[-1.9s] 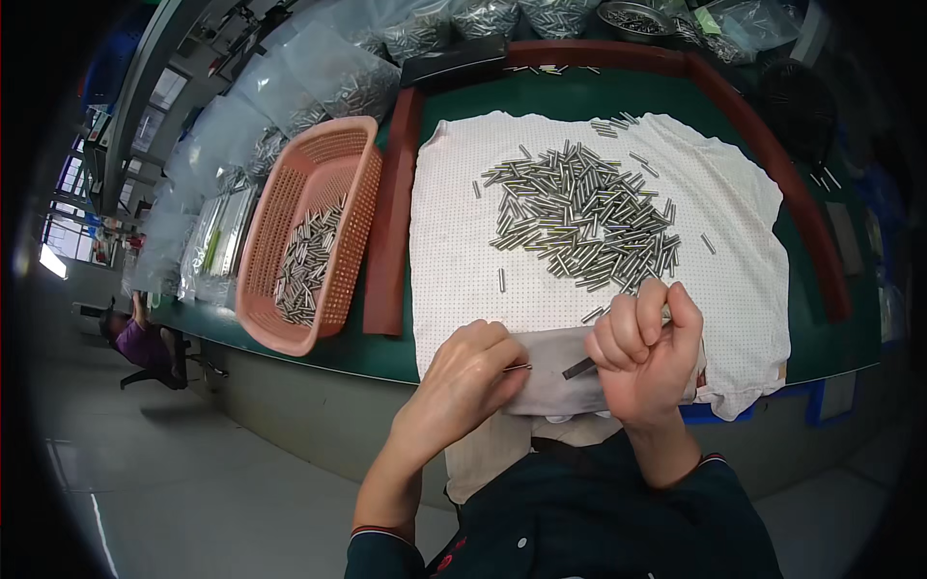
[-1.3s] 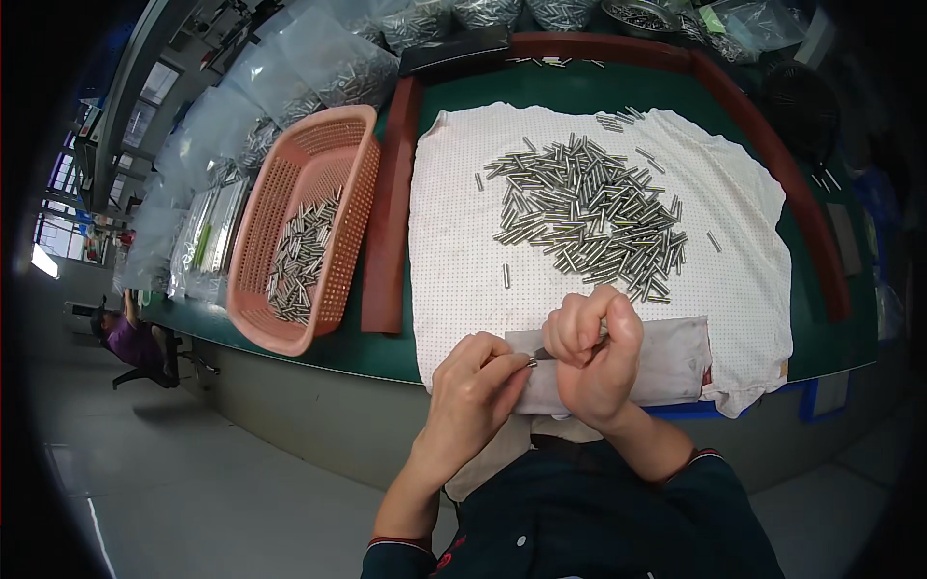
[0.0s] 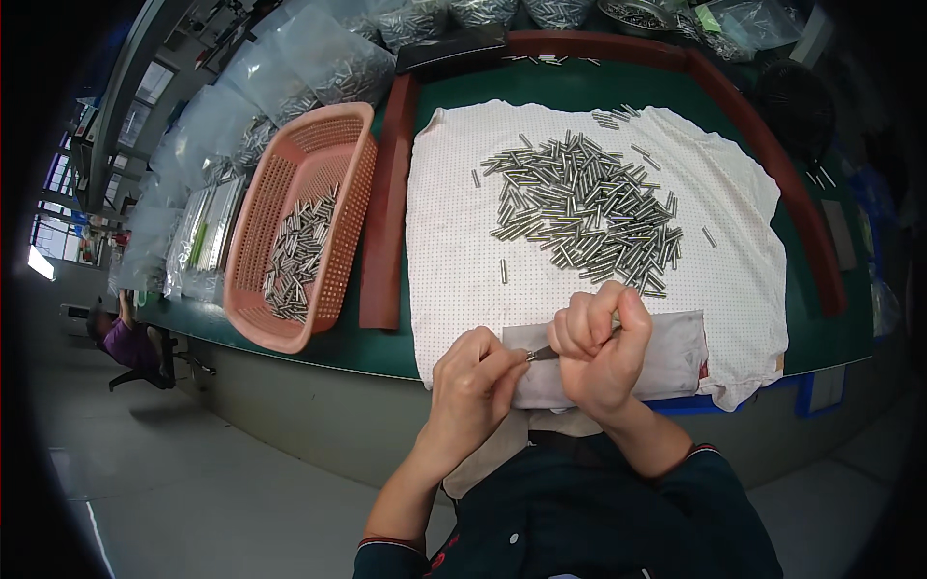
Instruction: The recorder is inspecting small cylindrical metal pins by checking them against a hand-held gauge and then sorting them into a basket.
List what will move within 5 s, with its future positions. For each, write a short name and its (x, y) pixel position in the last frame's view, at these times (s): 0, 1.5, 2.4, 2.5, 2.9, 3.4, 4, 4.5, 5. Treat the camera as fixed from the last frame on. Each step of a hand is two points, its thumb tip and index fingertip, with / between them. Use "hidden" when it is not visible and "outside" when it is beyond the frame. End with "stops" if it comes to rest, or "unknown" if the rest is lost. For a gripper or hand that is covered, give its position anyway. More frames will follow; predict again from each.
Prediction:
flat dark metal gauge: (547, 353) (648, 356) stops
small bunch of metal pins: (524, 358) (489, 317) hidden hidden hidden hidden hidden hidden hidden
small bunch of metal pins: hidden hidden hidden hidden (507, 237) (498, 234) (486, 230) (466, 229) (434, 244)
left hand: (513, 367)/(514, 360) (474, 315)/(489, 302) (456, 264)/(454, 255) (478, 252)/(477, 244) (497, 244)/(494, 233) (496, 245)/(497, 234) (480, 238)/(489, 236) (455, 231)/(467, 228) (417, 255)/(414, 241)
right hand: (626, 285)/(600, 336) (728, 286)/(717, 329) (722, 290)/(711, 331) stops

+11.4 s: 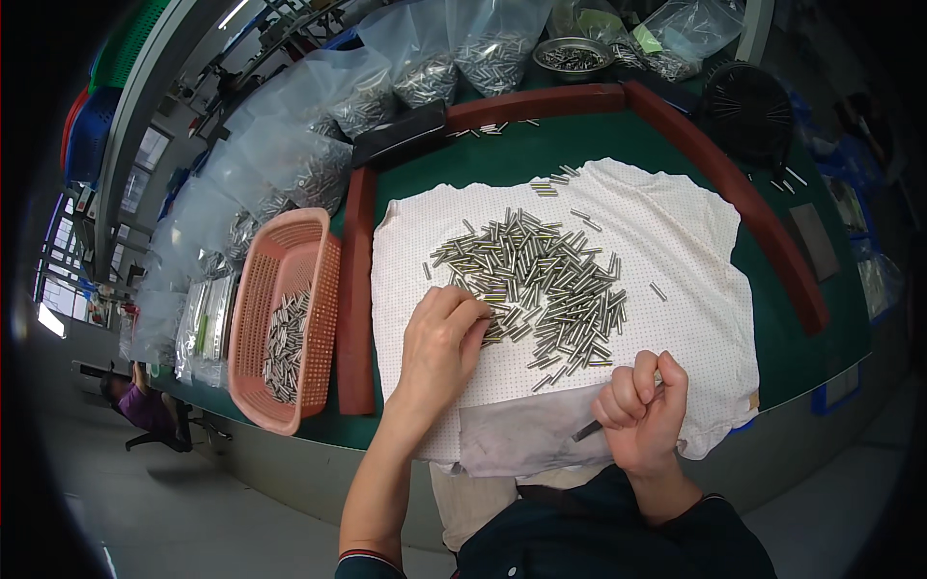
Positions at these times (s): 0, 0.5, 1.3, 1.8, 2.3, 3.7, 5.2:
flat dark metal gauge: (589, 428) (573, 431) (545, 436) hidden hidden hidden (602, 426)
small bunch of metal pins: hidden hidden (497, 444) (498, 439) (499, 437) (499, 439) (455, 422)
left hand: (477, 326)/(480, 317) (496, 298)/(508, 292) (488, 452)/(488, 440) (488, 450)/(485, 440) (490, 449)/(485, 441) (491, 448)/(484, 445) (451, 435)/(456, 415)

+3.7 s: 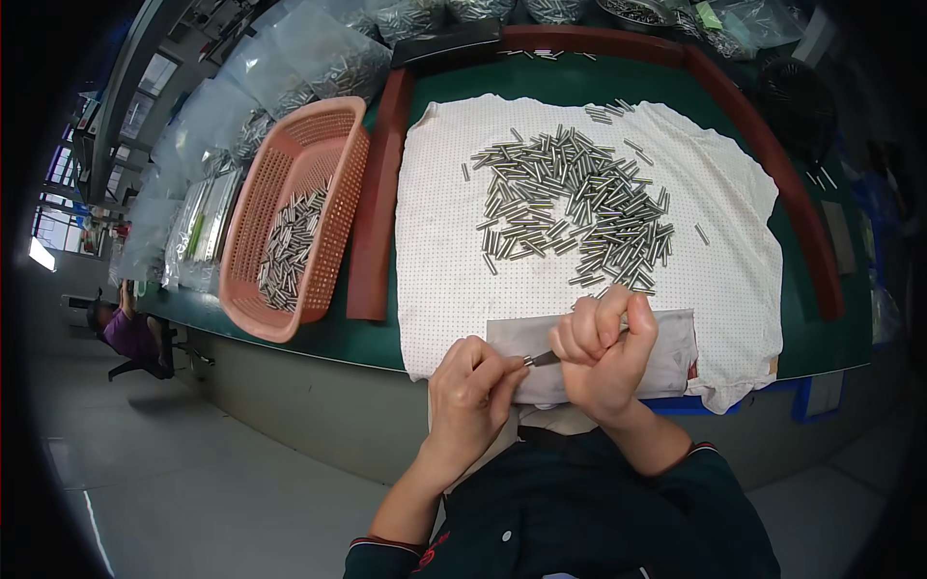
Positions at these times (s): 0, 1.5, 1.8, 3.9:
small bunch of metal pins: (526, 362) (484, 335) (471, 331) hidden
left hand: (515, 372)/(510, 367) (478, 350)/(485, 328) (452, 337)/(462, 315) (543, 296)/(545, 285)

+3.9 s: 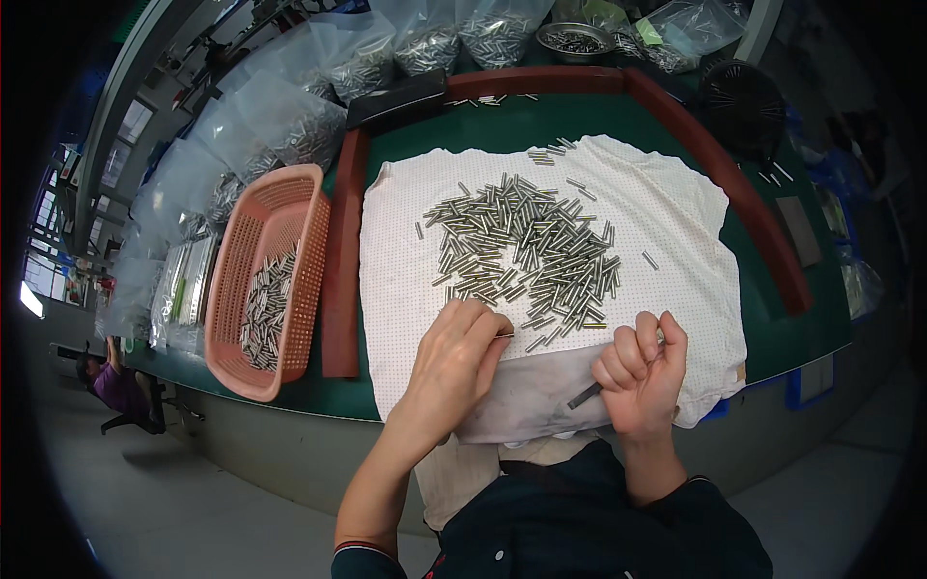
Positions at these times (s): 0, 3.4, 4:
left hand: (497, 342)/(497, 332) (536, 308)/(542, 300) (466, 402)/(472, 392)

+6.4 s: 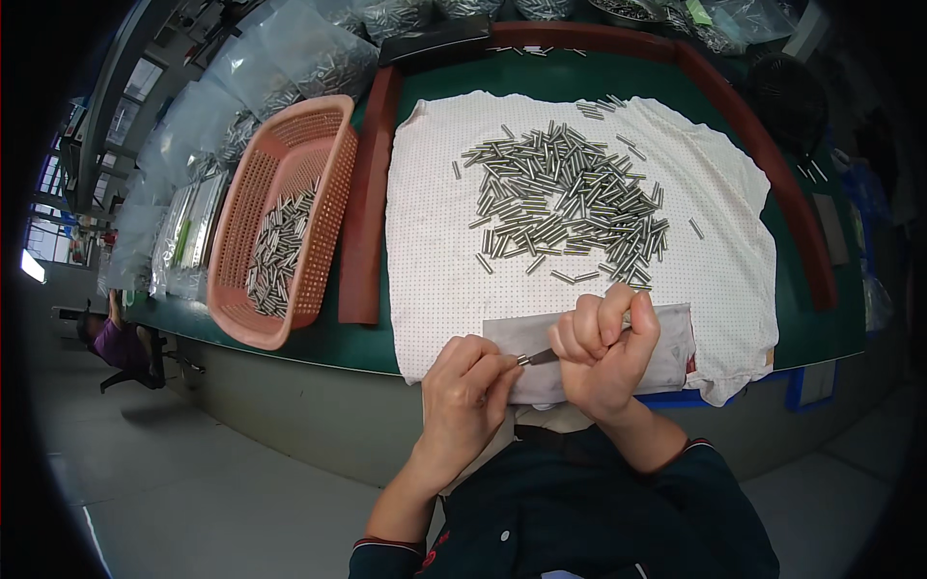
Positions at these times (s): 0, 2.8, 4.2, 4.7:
left hand: (508, 371)/(503, 367) (422, 268)/(418, 260) (477, 230)/(474, 225) (469, 256)/(465, 248)

